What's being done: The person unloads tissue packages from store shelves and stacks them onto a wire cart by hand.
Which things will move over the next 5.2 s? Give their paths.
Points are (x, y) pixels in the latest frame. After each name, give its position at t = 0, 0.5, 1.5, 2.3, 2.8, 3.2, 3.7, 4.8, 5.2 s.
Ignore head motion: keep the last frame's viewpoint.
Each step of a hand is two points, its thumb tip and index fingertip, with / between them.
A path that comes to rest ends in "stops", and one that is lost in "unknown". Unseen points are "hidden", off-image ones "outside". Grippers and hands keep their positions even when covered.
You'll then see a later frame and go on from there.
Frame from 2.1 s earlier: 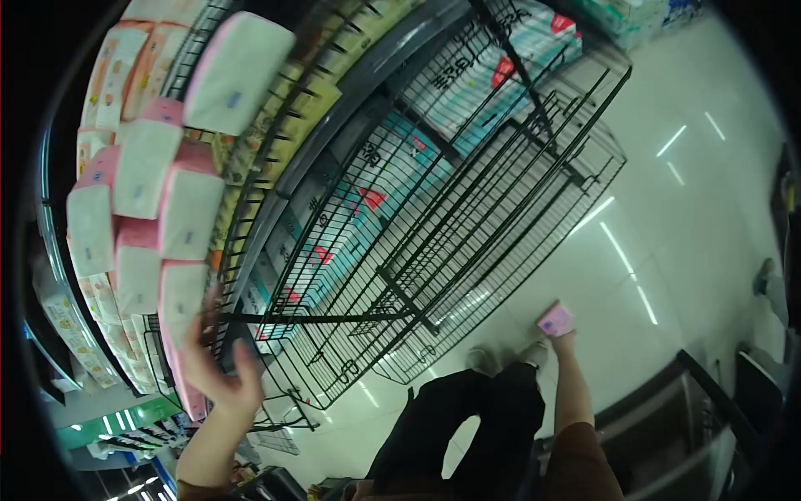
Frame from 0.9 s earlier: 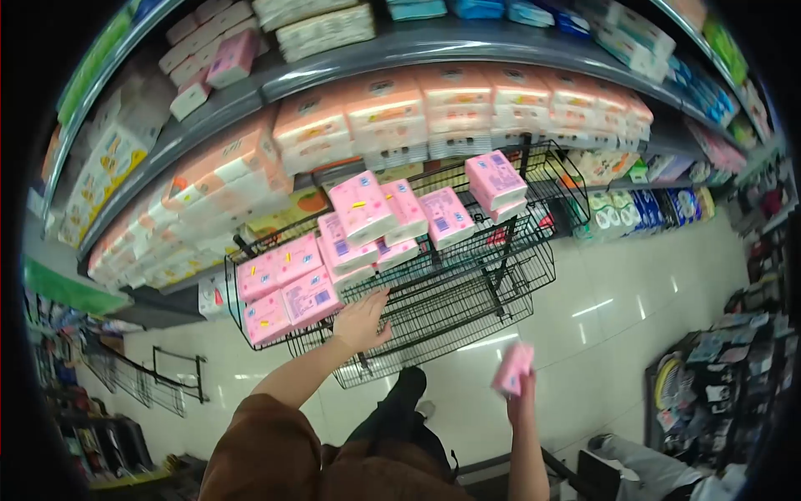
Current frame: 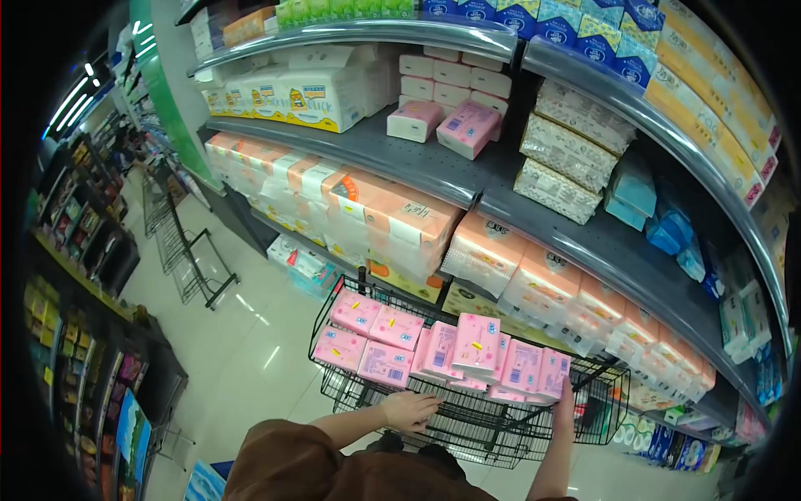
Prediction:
pink tissue pack: (414, 120) (414, 120) (414, 120) (414, 120) (388, 123) (388, 120) hidden (376, 132) (376, 132)
pink tissue pack: (469, 128) (469, 128) (469, 128) (469, 128) (469, 128) (448, 126) hidden (399, 112) (399, 112)
pink tissue pack: hidden hidden hidden hidden hidden hidden (377, 108) (369, 108) (368, 91)
left hand: (424, 422)/(432, 408) (416, 427)/(434, 415) (226, 416)/(228, 417) (269, 256)/(277, 256) (276, 178)/(286, 172) (371, 136)/(381, 111) (362, 133)/(369, 111) (363, 127)/(362, 106) (359, 116)/(360, 86)
right hand: (570, 378)/(559, 373) (502, 427)/(507, 417) (255, 359)/(260, 352) (344, 127)/(360, 112) (366, 124)/(389, 113) (426, 122)/(453, 109) (413, 102)/(422, 98) (432, 58)/(442, 52) (421, 68)/(441, 56)

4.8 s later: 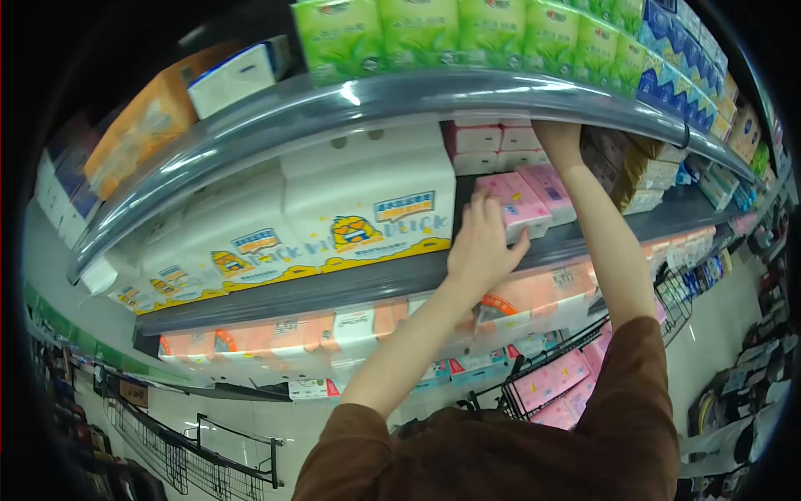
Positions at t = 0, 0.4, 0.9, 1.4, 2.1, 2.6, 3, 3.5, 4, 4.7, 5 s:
pink tissue pack: (513, 200) (518, 181) (517, 180) (515, 180) (594, 412) outside outside (677, 427) (698, 310) (668, 300) (668, 301)
pink tissue pack: hidden hidden hidden (562, 173) (642, 428) outside outside (691, 436) (711, 307) (679, 289) (679, 290)
left hand: (522, 231)/(496, 201) (525, 220)/(502, 174) (526, 219)/(501, 174) (518, 203)/(498, 172) (558, 461)/(582, 428) outside outside/(651, 497) (674, 436)/(667, 410) (700, 324)/(684, 305) (692, 329)/(695, 309) (656, 402)/(656, 391)
right hand: (526, 103)/(534, 94) (563, 131)/(575, 112) (563, 109)/(571, 92) (586, 153)/(580, 151) (654, 431)/(644, 406) outside outside (697, 437)/(692, 430) (718, 310)/(710, 302) (681, 290)/(674, 288) (692, 309)/(694, 301)

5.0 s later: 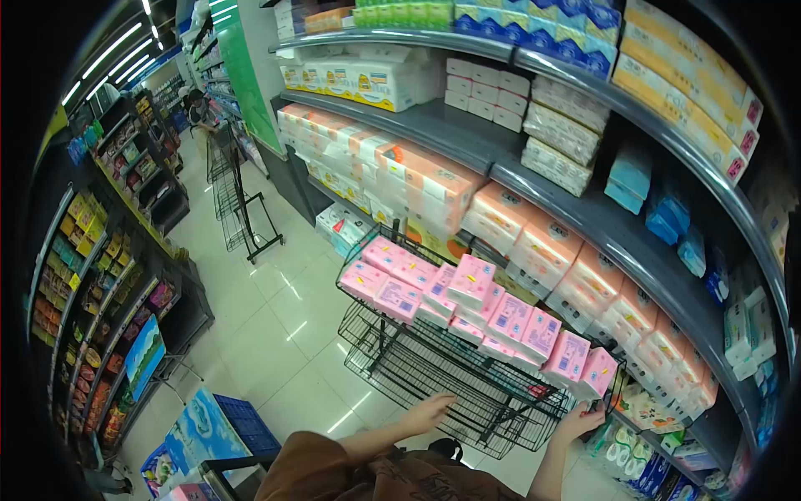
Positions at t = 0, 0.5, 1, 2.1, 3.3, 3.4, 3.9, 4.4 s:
pair of pink tissue packs: hidden hidden hidden (404, 64) (433, 75) (424, 70) (381, 62) (336, 111)
left hand: (445, 414)/(457, 401) (288, 429)/(291, 429) (276, 418)/(279, 419) (270, 258)/(272, 261) (341, 197)/(347, 198) (344, 185)/(352, 187) (361, 127)/(378, 136) (346, 120)/(370, 141)
right hand: (588, 403)/(601, 402) (350, 416)/(349, 406) (293, 372)/(295, 369) (282, 230)/(290, 229) (445, 76)/(463, 66) (436, 73)/(457, 64) (393, 105)/(414, 83) (322, 146)/(330, 132)

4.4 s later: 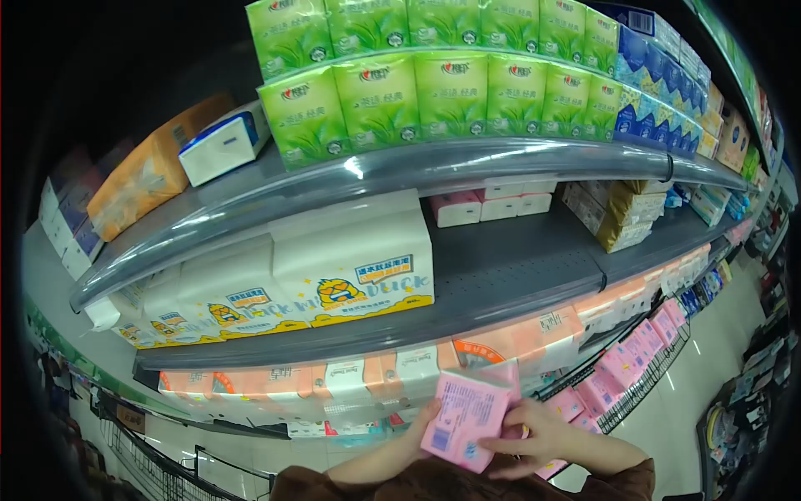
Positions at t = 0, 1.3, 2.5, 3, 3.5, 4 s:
pair of pink tissue packs: (469, 417) (429, 475) outside outside (645, 478) (572, 460)
pair of pink tissue packs: (501, 189) (496, 200) outside outside (677, 469) (621, 424)
left hand: (432, 397)/(473, 378) (383, 455)/(424, 443) outside outside (633, 472)/(641, 465) (564, 468)/(558, 452)
right hand: (494, 468)/(484, 445) (502, 224)/(533, 174) outside outside (675, 482)/(691, 465) (620, 447)/(637, 416)

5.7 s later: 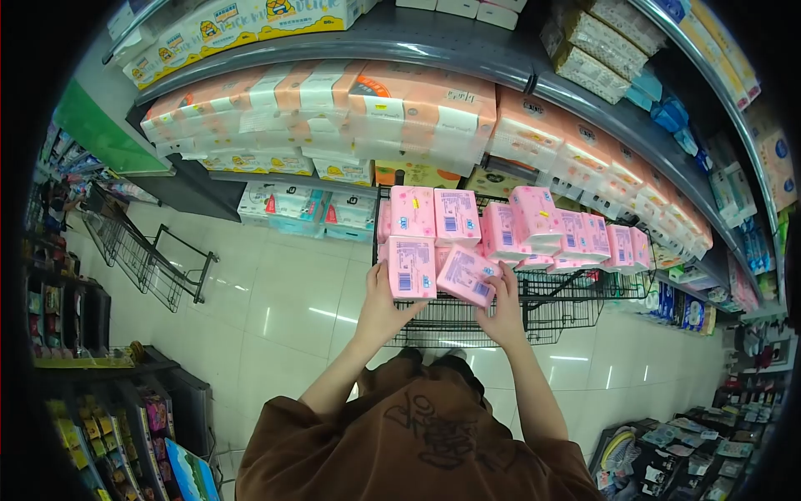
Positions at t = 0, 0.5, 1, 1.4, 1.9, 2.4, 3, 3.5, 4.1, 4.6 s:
pair of pink tissue packs: (468, 276) (461, 263) (462, 266) (455, 264) (455, 264) (455, 264) (455, 264) (455, 264) hidden hidden
pair of pink tissue packs: outside outside outside outside outside outside outside outside outside (423, 20)
left hand: (419, 294)/(391, 261) (418, 298)/(386, 257) (419, 300)/(383, 260) (422, 316)/(391, 284) (354, 379)/(336, 357) (289, 412)/(285, 411) (278, 405)/(282, 406) (234, 337)/(244, 341) (255, 241)/(258, 243) (288, 133)/(299, 127)
right hand: (482, 306)/(490, 280) (460, 289)/(481, 259) (490, 289)/(505, 251) (478, 291)/(493, 248) (480, 299)/(504, 270) (356, 377)/(357, 362) (280, 282)/(279, 261) (390, 2)/outside (410, 3)/outside (430, 7)/outside

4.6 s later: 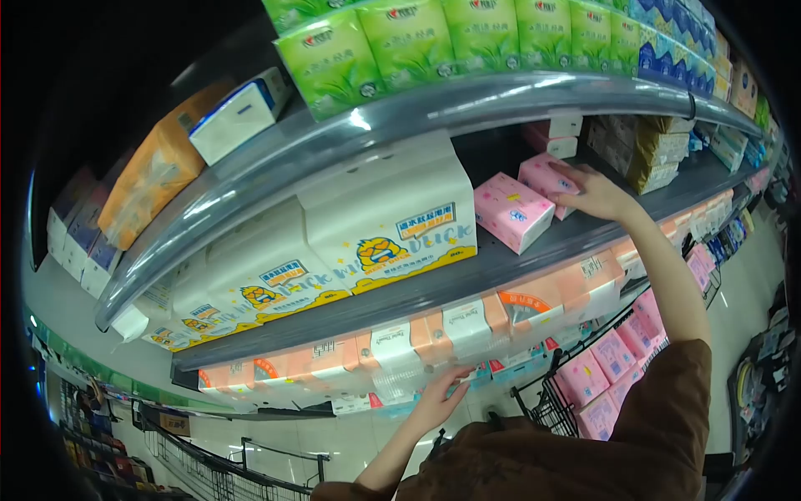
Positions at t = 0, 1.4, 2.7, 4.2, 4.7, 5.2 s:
pair of pink tissue packs: (531, 200) (525, 403) hidden hidden hidden outside
stack of pink tissue packs: (557, 134) (557, 134) (564, 142) (693, 457) outside outside
right hand: (558, 196)/(558, 163) (569, 439)/(542, 400) (569, 161)/(572, 114) (663, 484)/(705, 485) outside outside

